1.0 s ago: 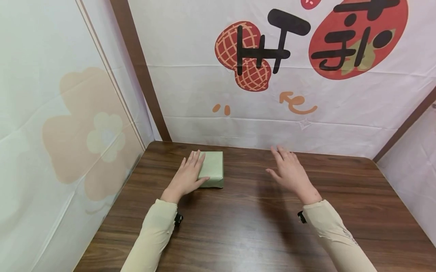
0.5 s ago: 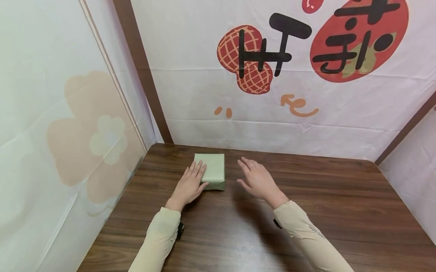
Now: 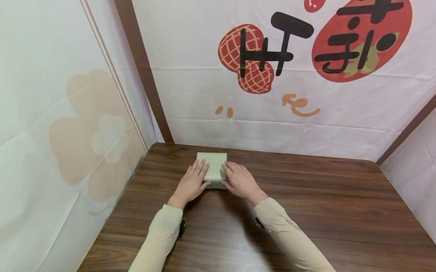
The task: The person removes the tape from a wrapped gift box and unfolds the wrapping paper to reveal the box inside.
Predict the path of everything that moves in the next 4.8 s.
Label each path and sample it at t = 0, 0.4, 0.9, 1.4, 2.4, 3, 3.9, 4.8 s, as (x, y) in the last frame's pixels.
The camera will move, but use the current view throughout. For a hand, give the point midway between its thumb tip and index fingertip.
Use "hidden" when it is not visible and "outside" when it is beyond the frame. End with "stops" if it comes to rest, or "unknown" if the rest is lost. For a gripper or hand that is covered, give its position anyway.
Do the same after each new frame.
light green wrapped gift box: (212, 170) (215, 169) (221, 169) (224, 169) (234, 173) (236, 174) (240, 175) (244, 176)
left hand: (201, 173) (204, 172) (211, 172) (213, 172) (225, 175) unknown
right hand: (214, 173) (213, 175) (218, 174) (221, 174) (231, 179) (233, 179) (237, 180) (240, 182)

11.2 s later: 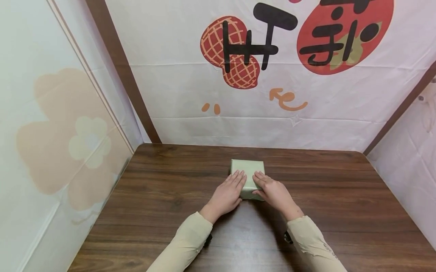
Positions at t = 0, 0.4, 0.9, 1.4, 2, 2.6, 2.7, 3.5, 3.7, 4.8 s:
left hand: (235, 188) (234, 189) (236, 186) (235, 182) (235, 182) (235, 178) (235, 178) unknown

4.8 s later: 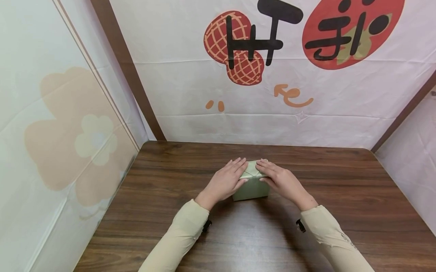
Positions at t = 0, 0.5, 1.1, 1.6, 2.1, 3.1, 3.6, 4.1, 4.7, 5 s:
light green wrapped gift box: (251, 181) (252, 185) (252, 184) (250, 181) (247, 181) (251, 189) (254, 189) (257, 190) (258, 186) hidden
left hand: (239, 172) (240, 171) (239, 168) (234, 165) (224, 168) (230, 178) (241, 180) unknown
right hand: (249, 173) (250, 173) (253, 167) (254, 173) (244, 184) (249, 190) (251, 189) (251, 183) (255, 182) (255, 181)

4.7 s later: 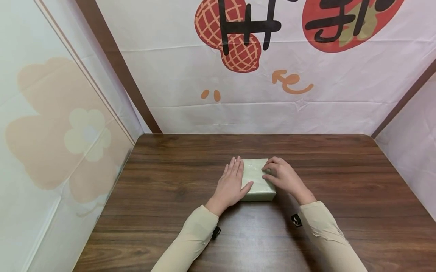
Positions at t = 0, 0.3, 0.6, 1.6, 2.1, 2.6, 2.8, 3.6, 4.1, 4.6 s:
right hand: (253, 174) (253, 174) (253, 173) (242, 165) (241, 165) (242, 166) (242, 165) (241, 165) (241, 161) (241, 159)

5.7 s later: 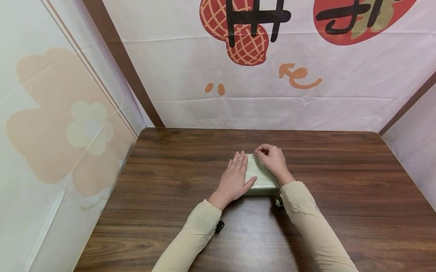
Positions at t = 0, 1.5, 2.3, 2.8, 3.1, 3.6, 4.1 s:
right hand: (247, 151) (259, 169) (262, 166) (259, 168) (262, 166) (268, 164) (272, 165)

